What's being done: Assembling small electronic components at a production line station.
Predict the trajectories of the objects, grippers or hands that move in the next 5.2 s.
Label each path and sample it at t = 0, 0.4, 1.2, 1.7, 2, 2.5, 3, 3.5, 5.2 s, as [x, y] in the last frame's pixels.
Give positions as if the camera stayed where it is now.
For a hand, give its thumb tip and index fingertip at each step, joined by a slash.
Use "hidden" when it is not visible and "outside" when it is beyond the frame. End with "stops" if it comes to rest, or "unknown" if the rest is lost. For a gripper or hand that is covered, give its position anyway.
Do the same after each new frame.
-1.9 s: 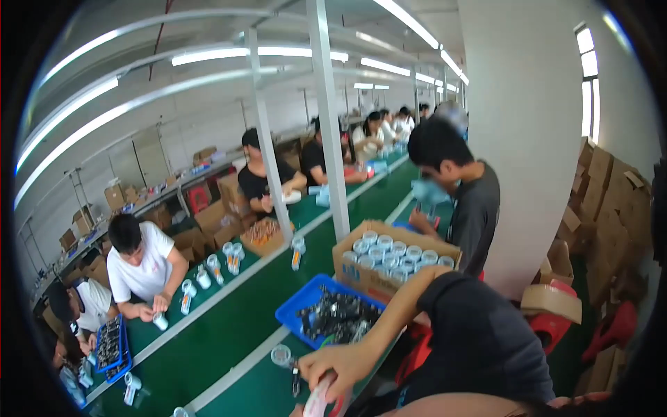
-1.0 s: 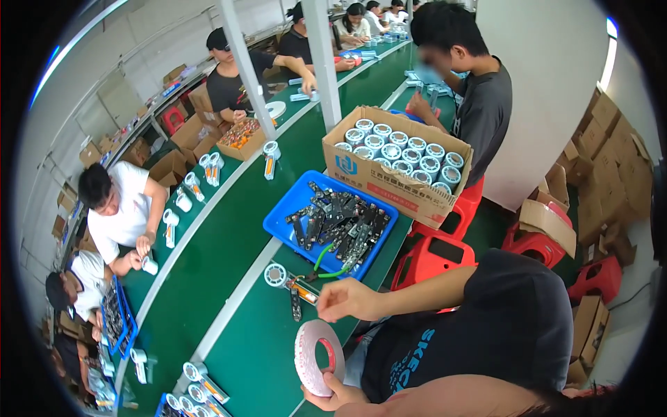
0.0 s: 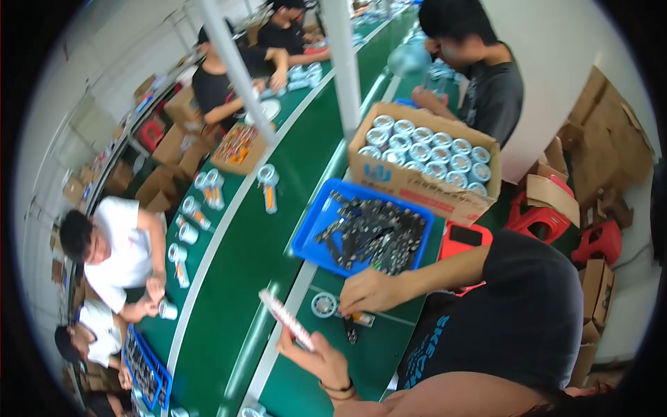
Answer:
white double-sided tape roll: [287, 319] [268, 321] [250, 327] [253, 326] [232, 338] [249, 332] [248, 333] [251, 337] [247, 353]
light blue mini fan with orange battery: [268, 187] [268, 187] [268, 187] [268, 187] [268, 187] [242, 235] [236, 246] [232, 264] [221, 300]
left hand: [313, 333]/[282, 326] [298, 328]/[266, 324] [293, 328]/[268, 325] [281, 336]/[267, 332] [245, 354]/[240, 349] [267, 328]/[256, 329] [266, 328]/[255, 330] [269, 330]/[258, 333] [265, 338]/[253, 347]
right hand: [348, 315]/[345, 312] [316, 315]/[309, 310] [284, 326]/[278, 320] [283, 333]/[273, 332] [251, 304]/[244, 294] [245, 258]/[235, 249] [244, 273]/[237, 267] [244, 282]/[238, 272] [232, 311]/[231, 306]

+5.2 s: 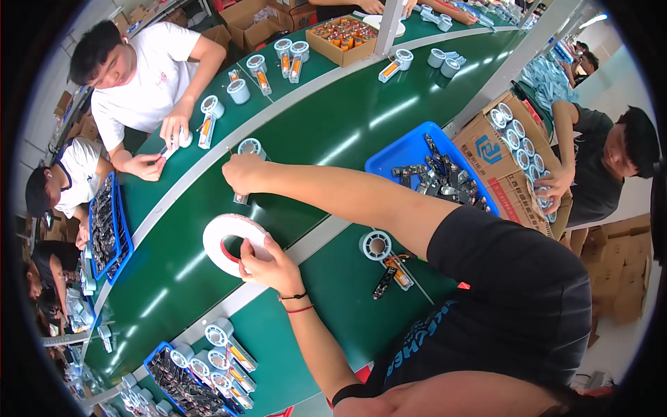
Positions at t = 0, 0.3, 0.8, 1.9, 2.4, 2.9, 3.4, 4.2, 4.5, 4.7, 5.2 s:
white double-sided tape roll: [237, 245] [236, 248] [300, 217] [362, 226] [289, 217] [282, 221] stops
light blue mini fan with orange battery: [247, 167] [254, 176] [120, 347] stops
light blue mini fan with orange battery: [396, 65] [396, 65] [396, 65] [396, 65] [396, 65] [352, 84] [343, 88] [321, 101] [310, 108] [305, 110] [295, 120]
left hand: [268, 237]/[247, 240] [265, 245]/[239, 245] [329, 229]/[305, 213] [358, 258]/[349, 235] [305, 233]/[290, 224] [311, 229]/[294, 222] stops
right hand: [241, 187]/[243, 181] [248, 204]/[245, 197] [337, 224]/[324, 215] [374, 265]/[389, 256] [345, 92]/[348, 79] [331, 98]/[330, 87] [316, 109]/[311, 96] [299, 125]/[297, 117] [291, 132]/[290, 124] [284, 133]/[284, 126] [281, 138]/[276, 135]

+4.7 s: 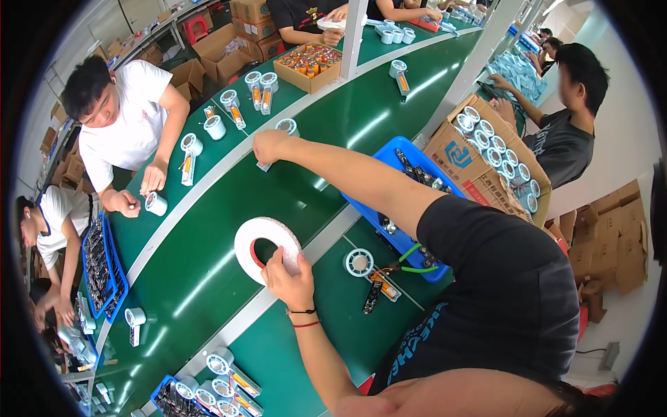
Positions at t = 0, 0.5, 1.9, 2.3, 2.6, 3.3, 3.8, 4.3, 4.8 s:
white double-sided tape roll: [267, 250] [267, 252] [263, 252] [283, 245] [258, 253] [266, 250] [270, 250] [281, 245] [300, 249]
light blue mini fan with orange battery: [278, 141] [269, 151] [178, 250] stops
left hand: [298, 255]/[280, 249] [297, 254]/[279, 249] [299, 256]/[269, 244] [308, 256]/[278, 243] [286, 261]/[255, 253] [293, 259]/[264, 249] [299, 258]/[276, 243] [310, 259]/[281, 239] [319, 265]/[302, 240]
right hand: [261, 164]/[260, 157] [259, 169]/[254, 167] [271, 207]/[270, 207] [307, 222]/[301, 219] [339, 229]/[324, 221] [344, 234]/[330, 231] [352, 239]/[339, 238] [316, 258]/[305, 249] [328, 265]/[331, 260]

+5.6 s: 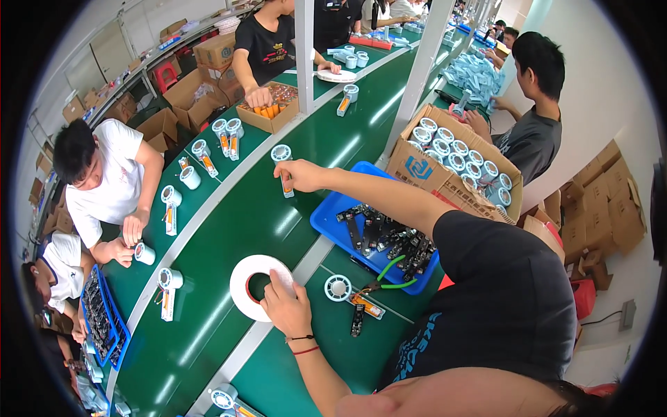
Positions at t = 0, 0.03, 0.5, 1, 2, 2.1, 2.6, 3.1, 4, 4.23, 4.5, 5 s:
white double-sided tape roll: [262, 288] [262, 286] [260, 289] [260, 289] [258, 287] [253, 286] [273, 277] [282, 277] [267, 284] [268, 282] [269, 278] [267, 284]
light blue mini fan with orange battery: [347, 99] [347, 99] [347, 99] [347, 99] [347, 99] [347, 99] [347, 99] [347, 99] [294, 142] [294, 142] [291, 144] [279, 156]
left hand: [294, 287]/[274, 272] [294, 287]/[274, 272] [294, 287]/[271, 273] [293, 287]/[271, 273] [293, 286]/[271, 269] [288, 289]/[265, 273] [304, 280]/[280, 262] stops
right hand: [287, 187]/[279, 177] [287, 188]/[278, 178] [278, 199]/[266, 189] [271, 215]/[261, 205] [267, 226]/[258, 220] [276, 258]/[264, 252] [307, 279]/[301, 271] [312, 286]/[312, 280] [287, 152]/[286, 141] [283, 158]/[280, 148] [279, 164]/[276, 151] [271, 178]/[275, 157]

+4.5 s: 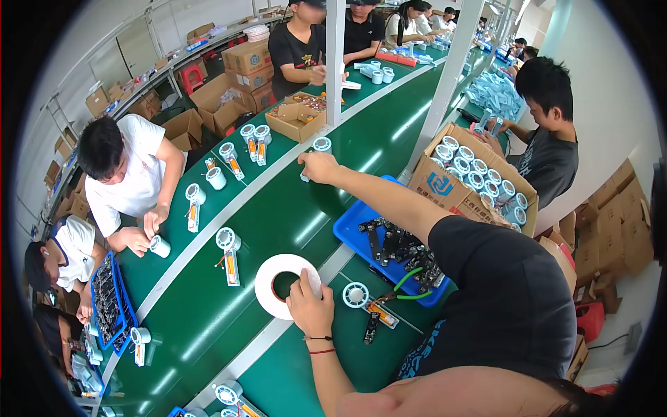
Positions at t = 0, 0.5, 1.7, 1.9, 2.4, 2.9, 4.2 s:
white double-sided tape roll: [288, 286] [286, 290] [285, 291] [284, 290] [298, 293] [307, 311] [307, 311]
light blue mini fan with orange battery: [316, 157] [303, 169] [283, 189] [281, 192] [231, 274] stops
left hand: [320, 289]/[304, 273] [318, 291]/[302, 276] [318, 289]/[301, 275] [321, 289]/[304, 274] [324, 288]/[308, 277] outside [371, 392]/[369, 410]
right hand: [303, 176]/[301, 163] [294, 189]/[299, 170] [279, 209]/[278, 194] [280, 211]/[277, 195] [313, 254]/[311, 250] [361, 293]/[356, 290] [363, 340]/[361, 342]

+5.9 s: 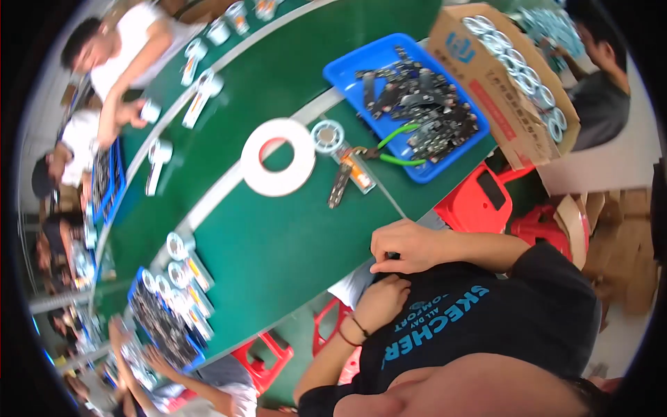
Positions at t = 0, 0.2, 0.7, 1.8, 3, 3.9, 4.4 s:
left hand: [409, 289]/[408, 285] [413, 272]/[416, 267] [407, 265]/[409, 261] [411, 300]/[410, 296] [405, 279]/[395, 281] [408, 279]/[402, 282] [327, 316]/[338, 324]
right hand: [376, 264]/[386, 254] [378, 244]/[389, 236] [365, 236]/[374, 229] [438, 273]/[432, 262] [433, 269]/[423, 256] [438, 268]/[433, 256] [483, 259]/[473, 253]

